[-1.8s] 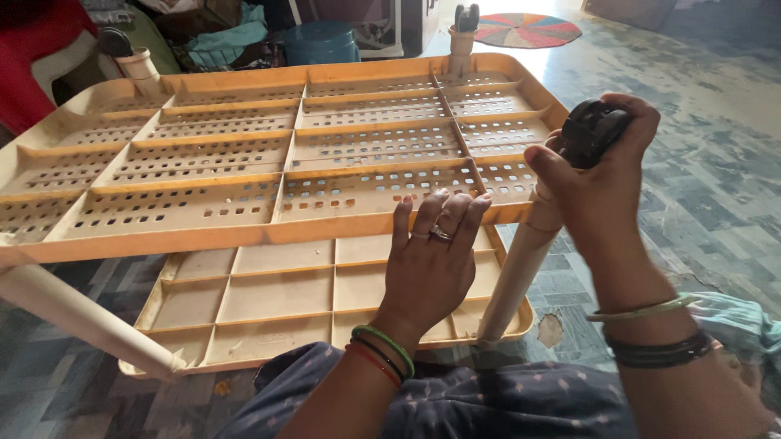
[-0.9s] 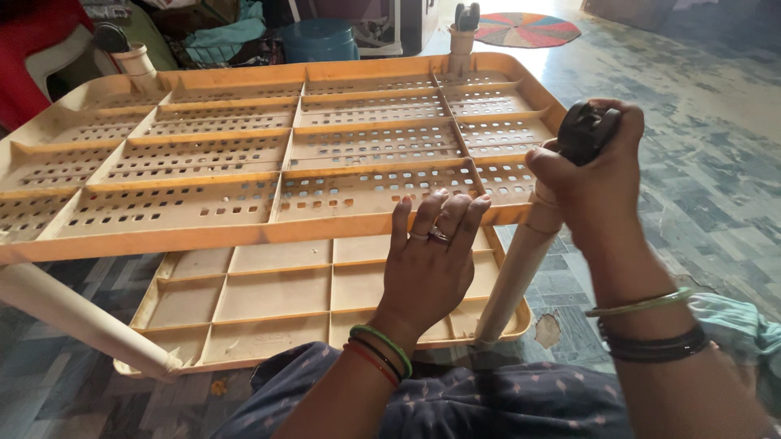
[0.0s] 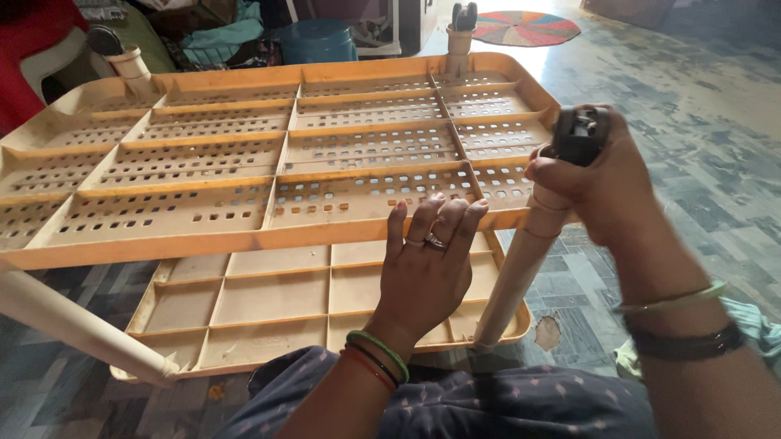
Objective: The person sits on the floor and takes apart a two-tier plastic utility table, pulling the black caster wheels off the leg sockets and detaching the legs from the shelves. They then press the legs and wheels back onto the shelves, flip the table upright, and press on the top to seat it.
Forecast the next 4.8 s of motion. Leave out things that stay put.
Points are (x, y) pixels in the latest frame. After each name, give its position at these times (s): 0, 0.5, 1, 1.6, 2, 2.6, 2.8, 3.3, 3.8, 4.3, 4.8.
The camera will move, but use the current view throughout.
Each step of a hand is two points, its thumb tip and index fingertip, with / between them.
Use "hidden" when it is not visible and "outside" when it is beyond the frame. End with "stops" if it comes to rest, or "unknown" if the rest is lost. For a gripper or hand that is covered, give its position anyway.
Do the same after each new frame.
black caster wheel: (580, 134) (572, 133) (561, 137) (566, 148) (566, 148) (567, 146) (568, 153) stops
left hand: (460, 243)/(476, 202) (537, 229)/(508, 165) (600, 159)/(547, 121) (569, 195)/(594, 149) (590, 183)/(554, 142) (584, 184)/(563, 143) (568, 201)/(586, 154) (589, 185)/(551, 130) (609, 172)/(574, 134) (571, 200)/(595, 154) (621, 166)/(544, 120)
right hand: (533, 166)/(565, 124) (642, 85)/(570, 93) (627, 95)/(578, 101) (621, 98)/(574, 106) (612, 99)/(572, 105) (610, 99)/(568, 109) (617, 97)/(568, 111) (614, 97)/(570, 110) (628, 92)/(573, 110) (630, 93)/(571, 109) (644, 90)/(577, 109)

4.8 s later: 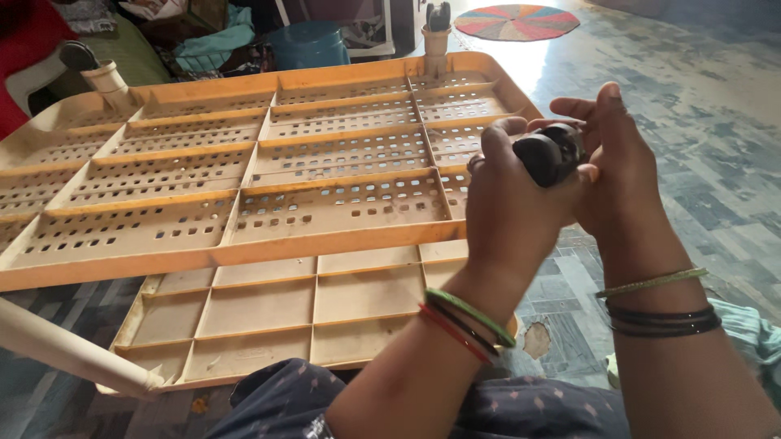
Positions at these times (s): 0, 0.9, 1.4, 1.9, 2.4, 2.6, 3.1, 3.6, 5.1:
black caster wheel: (548, 154) (540, 157) (551, 151) (543, 157) (547, 161) (548, 162) (524, 147) (532, 158) (532, 158)
left hand: (597, 170)/(519, 124) (562, 204)/(567, 142) (581, 176)/(528, 127) (551, 204)/(564, 147) (549, 230)/(510, 138) (510, 255)/(493, 160) (461, 258)/(468, 196) (447, 279)/(461, 207) (401, 367)/(401, 334)
right hand: (619, 91)/(556, 109) (610, 96)/(553, 113) (614, 93)/(549, 111) (616, 96)/(555, 111) (577, 109)/(545, 122) (576, 114)/(549, 120) (564, 152)/(554, 141) (498, 221)/(583, 173) (483, 328)/(507, 309)

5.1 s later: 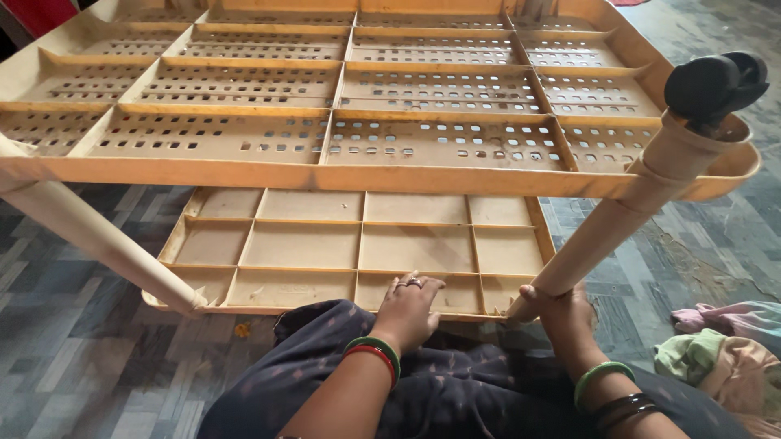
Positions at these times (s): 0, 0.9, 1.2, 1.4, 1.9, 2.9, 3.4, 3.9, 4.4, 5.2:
beige two-tier plastic table: (348, 165) (345, 174) (343, 170) (338, 155) (321, 118) (305, 113) (316, 94) (333, 86) (352, 74) (354, 58)
black caster wheel: (714, 88) (687, 99) (687, 96) (679, 73) hidden hidden hidden hidden hidden hidden
left hand: (437, 315)/(439, 284) (407, 314)/(412, 312) (402, 309)/(407, 310) (400, 302)/(406, 302) (395, 279)/(397, 281) (402, 249)/(405, 241) (421, 202)/(424, 197) (410, 158)/(427, 107) (414, 118)/(429, 49) (411, 106)/(414, 30)
right hand: (525, 289)/(551, 274) (516, 308)/(527, 296) (513, 303)/(527, 293) (509, 289)/(529, 281) (516, 257)/(537, 243) (444, 275)/(460, 238) (470, 239)/(490, 196) (473, 164)/(493, 120) (480, 151)/(503, 73) (507, 145)/(527, 88)

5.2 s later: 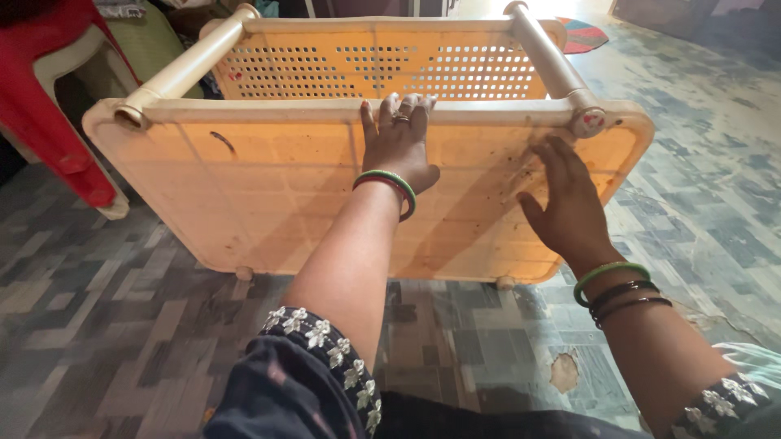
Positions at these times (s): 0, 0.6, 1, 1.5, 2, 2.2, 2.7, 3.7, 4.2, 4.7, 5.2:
beige two-tier plastic table: (376, 132) (374, 135) (375, 137) (368, 143) (369, 154) (377, 148) (396, 131) (419, 107) (433, 84) (442, 107) (458, 178)
black caster wheel: hidden hidden hidden hidden hidden hidden hidden hidden (528, 244) (561, 291) outside
left hand: (426, 170)/(426, 100) (433, 201)/(404, 141) (413, 225)/(377, 182) (408, 240)/(369, 203) (406, 237)/(359, 201) (398, 235)/(366, 202) (381, 243)/(356, 253) (478, 180)/(450, 189) (414, 182)/(431, 130) (375, 146)/(392, 119) (389, 174)/(421, 144)
right hand: (523, 201)/(539, 149) (580, 202)/(617, 178) (590, 208)/(606, 205) (600, 206)/(600, 210) (594, 222)/(590, 215) (608, 213)/(605, 210) (664, 135)/(661, 162) (507, 190)/(489, 151) (534, 157)/(507, 123) (564, 139)/(543, 119) (615, 165)/(599, 145)

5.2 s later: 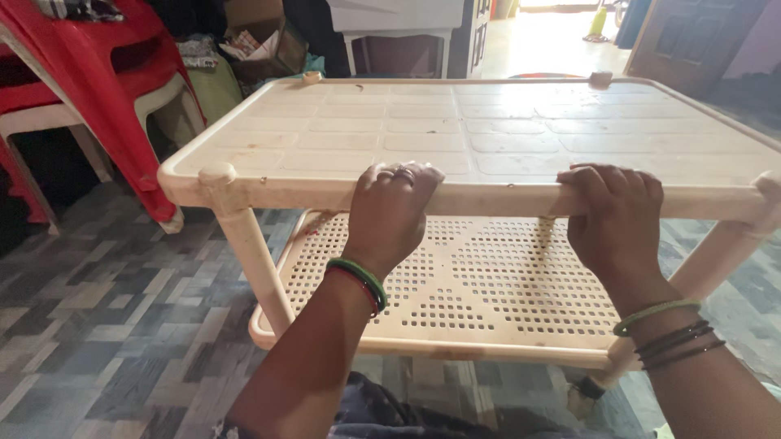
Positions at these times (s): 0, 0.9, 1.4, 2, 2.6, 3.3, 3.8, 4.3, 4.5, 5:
beige two-tier plastic table: (464, 201) (458, 207) (457, 204) (457, 205) (457, 205) (459, 206) (435, 210) (441, 213) (439, 212) (449, 213)
black caster wheel: (585, 394) (593, 392) (596, 389) (600, 396) (600, 394) (631, 390) (629, 360) (634, 365) (631, 369) (628, 371)
left hand: (415, 197)/(437, 176) (363, 212)/(318, 174) (300, 196)/(246, 163) (293, 191)/(247, 169) (241, 178)/(193, 157) (201, 186)/(168, 194) (140, 211)/(112, 214) (156, 222)/(115, 235) (164, 221)/(124, 235) (190, 209)/(145, 222)
right hand: (577, 195)/(564, 180) (664, 216)/(673, 183) (730, 219)/(740, 194) (744, 245)/(756, 200) (753, 207)/(754, 203) (730, 211)/(732, 196) (668, 193)/(665, 168) (651, 189)/(661, 168) (646, 180)/(658, 178) (677, 185)/(682, 190)

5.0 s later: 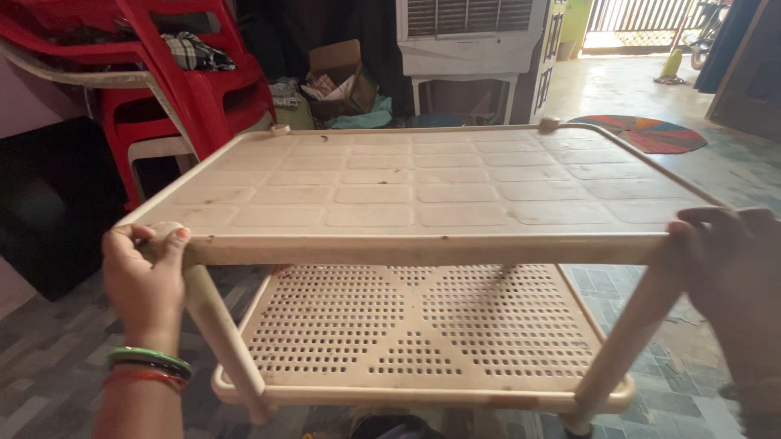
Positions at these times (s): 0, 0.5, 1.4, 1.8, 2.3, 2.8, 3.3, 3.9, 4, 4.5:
beige two-tier plastic table: (412, 248) (419, 253) (426, 256) (424, 255) (418, 253) (417, 252) (412, 245) stops
black caster wheel: (576, 432) hidden hidden hidden outside outside outside outside outside hidden
left hand: (184, 229)/(147, 237) (209, 222)/(177, 227) (239, 218)/(213, 222) (243, 226)/(212, 230) (232, 232)/(202, 234) (217, 238)/(182, 242) (259, 231)/(216, 197) (372, 212)/(344, 184) (372, 217)/(348, 195) (432, 261)/(428, 219)
right hand: (667, 236)/(673, 241) (733, 251)/(732, 251) outside outside outside outside (670, 228)/(704, 205) (499, 215)/(510, 214) (502, 218)/(508, 222) (442, 249)/(441, 221)

